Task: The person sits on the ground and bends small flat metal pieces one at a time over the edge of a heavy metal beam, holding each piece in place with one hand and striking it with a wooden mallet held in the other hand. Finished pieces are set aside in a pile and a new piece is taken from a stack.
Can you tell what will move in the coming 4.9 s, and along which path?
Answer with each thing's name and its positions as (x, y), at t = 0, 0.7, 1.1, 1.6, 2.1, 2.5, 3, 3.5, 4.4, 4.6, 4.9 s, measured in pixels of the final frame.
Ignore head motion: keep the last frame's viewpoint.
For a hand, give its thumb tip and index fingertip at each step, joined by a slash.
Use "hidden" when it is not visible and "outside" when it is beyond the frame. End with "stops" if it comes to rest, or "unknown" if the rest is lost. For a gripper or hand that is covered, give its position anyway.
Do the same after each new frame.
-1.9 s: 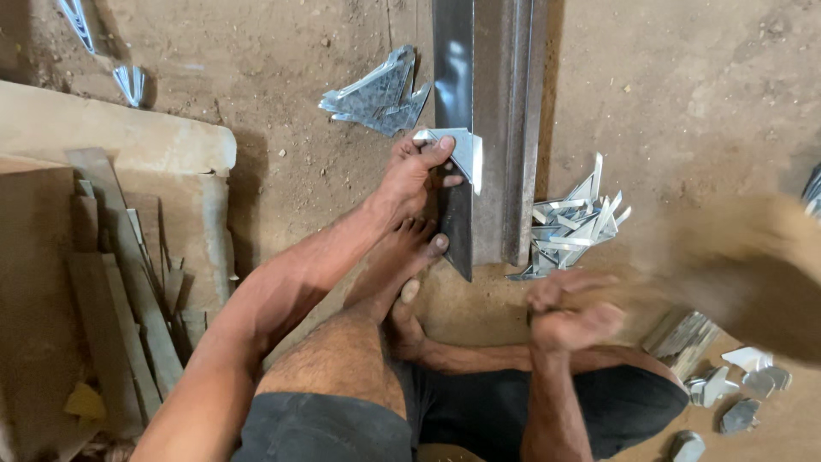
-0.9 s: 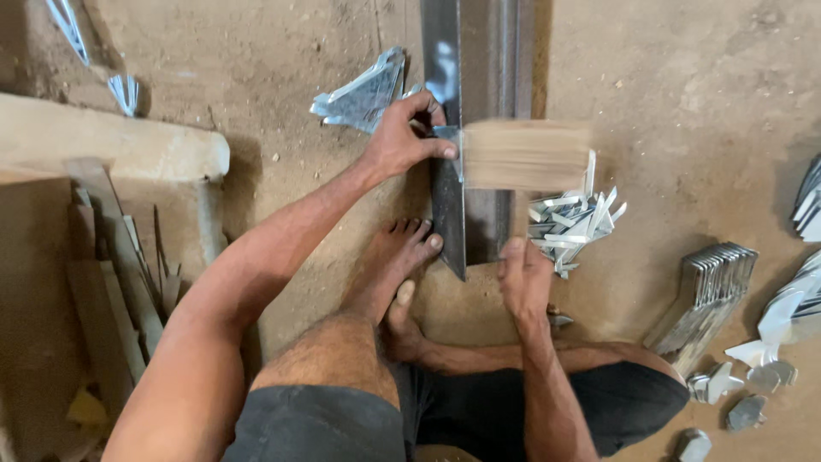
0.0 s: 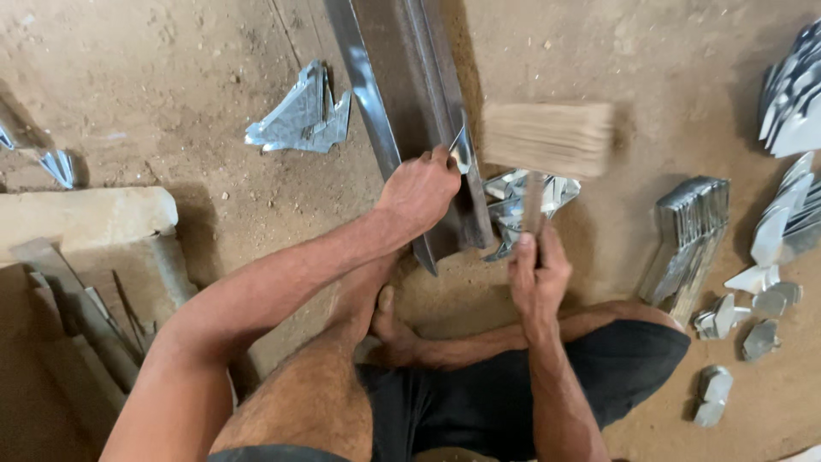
wooden mallet: (545, 141) (568, 159) (558, 161) (555, 196) (492, 178) (492, 179) (555, 172) (518, 150) (681, 252) (473, 163) (653, 257)
triangular sheet metal piece: hidden hidden hidden hidden hidden (316, 106) (402, 189) (411, 191) (411, 187) (403, 199) (411, 183)
left hand: (435, 188)/(439, 175) (437, 187)/(436, 174) (443, 185)/(441, 177) (383, 138)/(396, 107) (300, 121)/(299, 107) (303, 117)/(298, 94) (395, 192)/(399, 167) (410, 191)/(411, 167) (405, 191)/(406, 171) (406, 188)/(404, 159) (404, 188)/(400, 172)
right hand: (520, 234)/(520, 219) (535, 239)/(544, 218) (533, 245)/(538, 234) (516, 270)/(512, 270) (487, 261)/(494, 243) (484, 262)/(490, 245) (506, 267)/(508, 265) (514, 254)/(513, 260) (595, 312)/(559, 308) (511, 252)/(512, 255) (545, 281)/(526, 280)

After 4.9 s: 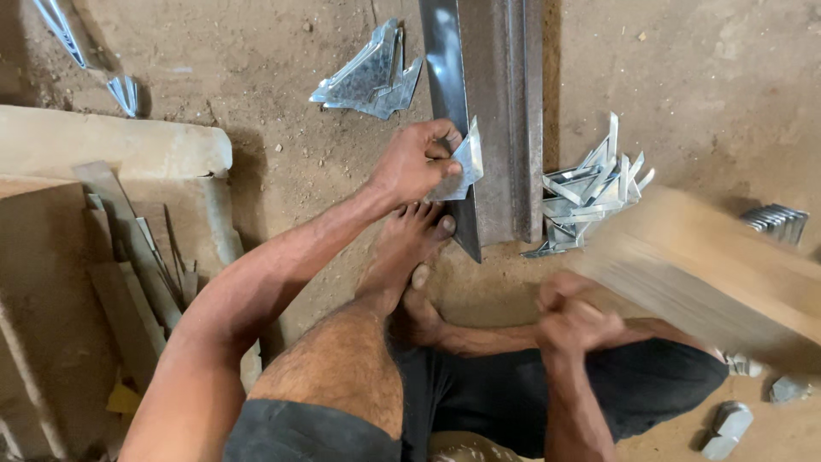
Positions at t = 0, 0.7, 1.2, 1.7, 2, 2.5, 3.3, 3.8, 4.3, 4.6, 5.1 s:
wooden mallet: (712, 282) (705, 183) (566, 139) (641, 167) (689, 146) (675, 164) (581, 176) (568, 171) (575, 163) (578, 175) (609, 170)
triangular sheet metal piece: (464, 164) (461, 165) (462, 160) (471, 173) (510, 127) (511, 124) (524, 131) (485, 237) (459, 132) stops
left hand: (457, 168)/(455, 151) (454, 166)/(446, 155) (459, 162)/(444, 157) (481, 205)/(464, 189) (504, 97)/(508, 78) (502, 105)/(494, 81) (509, 121)/(511, 108) (487, 225)/(481, 217) (447, 127)/(451, 128) stops
right hand: (587, 287)/(565, 283) (587, 245)/(545, 257) (560, 229)/(535, 253) (581, 256)/(558, 267) (617, 260)/(617, 252) (587, 258)/(589, 248) (558, 261)/(590, 241) (516, 250)/(517, 237) (583, 253)/(584, 249) (552, 264)/(560, 262) (564, 255)/(570, 267)

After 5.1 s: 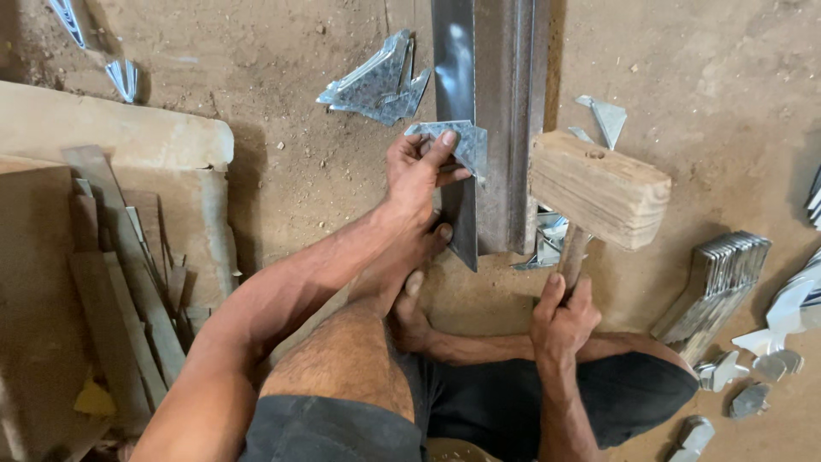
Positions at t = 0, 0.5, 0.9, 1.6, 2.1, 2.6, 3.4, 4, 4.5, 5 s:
wooden mallet: (598, 190) (723, 281) (729, 281) (656, 172) (802, 350) (565, 141) (618, 156) (630, 189) (629, 182) (596, 173)
triangular sheet metal piece: (462, 144) (461, 142) (460, 145) (461, 143) (469, 142) (462, 134) (540, 148) (521, 153) stops
left hand: (451, 134)/(450, 136) (451, 135)/(452, 137) (451, 136)/(450, 138) (451, 130)/(443, 133) (470, 145)/(448, 116) (466, 142)/(446, 116) (508, 174)/(523, 153) (486, 185)/(492, 169) (485, 188)/(489, 173) (480, 189)/(487, 175)
right hand: (552, 268)/(557, 281) (586, 289)/(565, 276) (594, 305)/(560, 294) (574, 257)/(549, 266) (652, 325)/(608, 302) (555, 241)/(527, 258) (577, 252)/(574, 244) (566, 267)/(585, 253) (567, 263)/(592, 247) (565, 259)/(586, 242)

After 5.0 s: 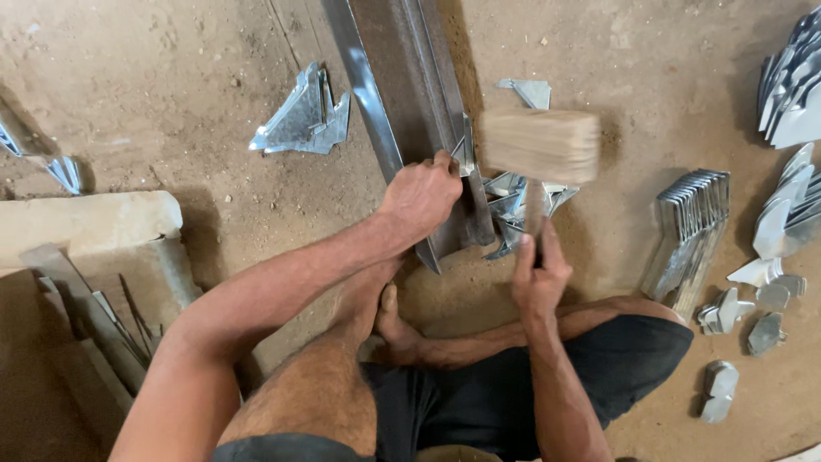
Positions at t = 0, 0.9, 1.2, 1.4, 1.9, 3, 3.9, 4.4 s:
wooden mallet: (539, 148) (490, 165) (520, 170) (509, 161) (623, 199) (628, 155) (718, 229) (498, 134)
triangular sheet metal piece: hidden (340, 121) (413, 181) (413, 184) (412, 180) (416, 175) stops
left hand: (436, 190)/(439, 174) (329, 140)/(330, 123) (410, 191)/(408, 151) (407, 188)/(407, 151) (405, 189)/(407, 162) (408, 184)/(403, 166) (415, 173)/(396, 165) (414, 175)/(396, 177)
right hand: (532, 237)/(548, 216) (493, 261)/(501, 236) (509, 260)/(516, 256) (507, 259)/(509, 262) (544, 282)/(532, 277) (554, 261)/(548, 281) (621, 283)/(567, 279) (507, 229)/(494, 250)

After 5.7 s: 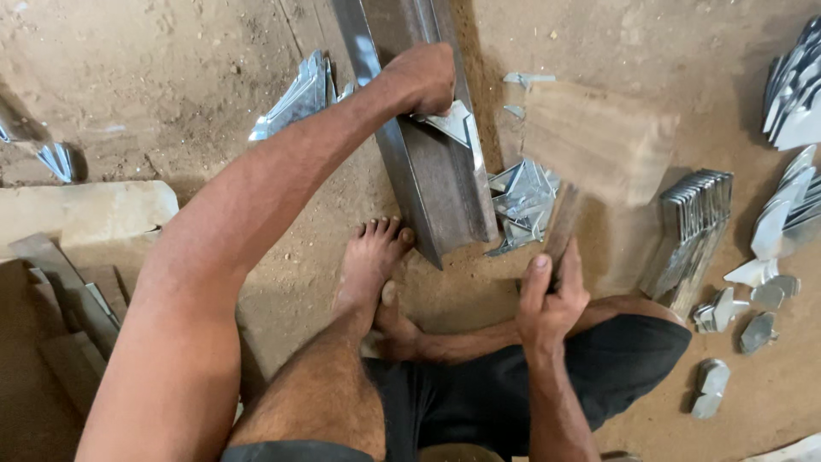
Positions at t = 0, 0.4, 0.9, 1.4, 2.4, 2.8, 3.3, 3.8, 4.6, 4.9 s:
wooden mallet: (598, 144) (515, 180) (524, 181) (525, 184) (534, 206) (498, 158) (477, 130) (586, 130) (744, 319) (556, 114)
triangular sheet metal piece: (455, 126) (460, 132) (465, 221) (445, 153) (404, 136) (405, 136) (401, 136) (407, 134) stops
left hand: (437, 106)/(436, 99) (439, 135)/(449, 125) (442, 238)/(445, 216) (420, 152)/(408, 143) (391, 132)/(390, 134) (392, 131)/(389, 135) (392, 128)/(391, 129) (395, 126)/(392, 128) (408, 131)/(384, 108) (406, 132)/(380, 116)
right hand: (536, 248)/(558, 224) (531, 269)/(560, 244) (477, 215)/(466, 198) (509, 207)/(535, 175) (514, 263)/(519, 264) (511, 241)/(516, 249) (523, 218)/(515, 226) (536, 238)/(525, 258) (682, 310)/(623, 279) (525, 219)/(511, 234)

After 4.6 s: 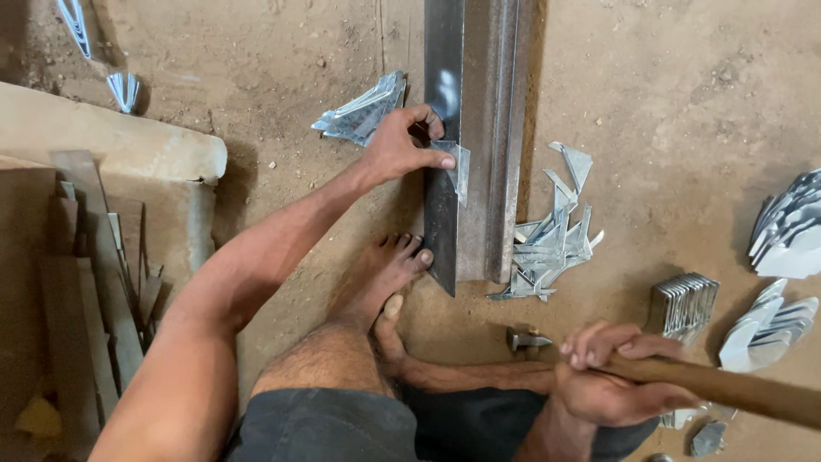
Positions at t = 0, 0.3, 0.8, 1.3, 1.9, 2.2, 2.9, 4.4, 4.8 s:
wooden mallet: (757, 391) (602, 186) (668, 222) (601, 182) (655, 214) (630, 218) (565, 198) (562, 219) (549, 202)
triangular sheet metal piece: (454, 167) (451, 165) (449, 161) (444, 160) (501, 187) (499, 186) (496, 187) hidden hidden
left hand: (452, 164)/(436, 137) (449, 164)/(429, 144) (449, 163)/(430, 142) (453, 169)/(436, 141) (463, 220)/(478, 201) (465, 218)/(470, 207) (464, 218)/(470, 204) (439, 205)/(446, 173) (443, 209)/(449, 178)
right hand: (672, 388)/(623, 347) (533, 273)/(515, 284) (567, 272)/(529, 275) (539, 272)/(518, 283) (560, 290)/(550, 292) (547, 293)/(557, 275) (528, 286)/(547, 270) (514, 311)/(512, 309) (516, 296)/(509, 309)

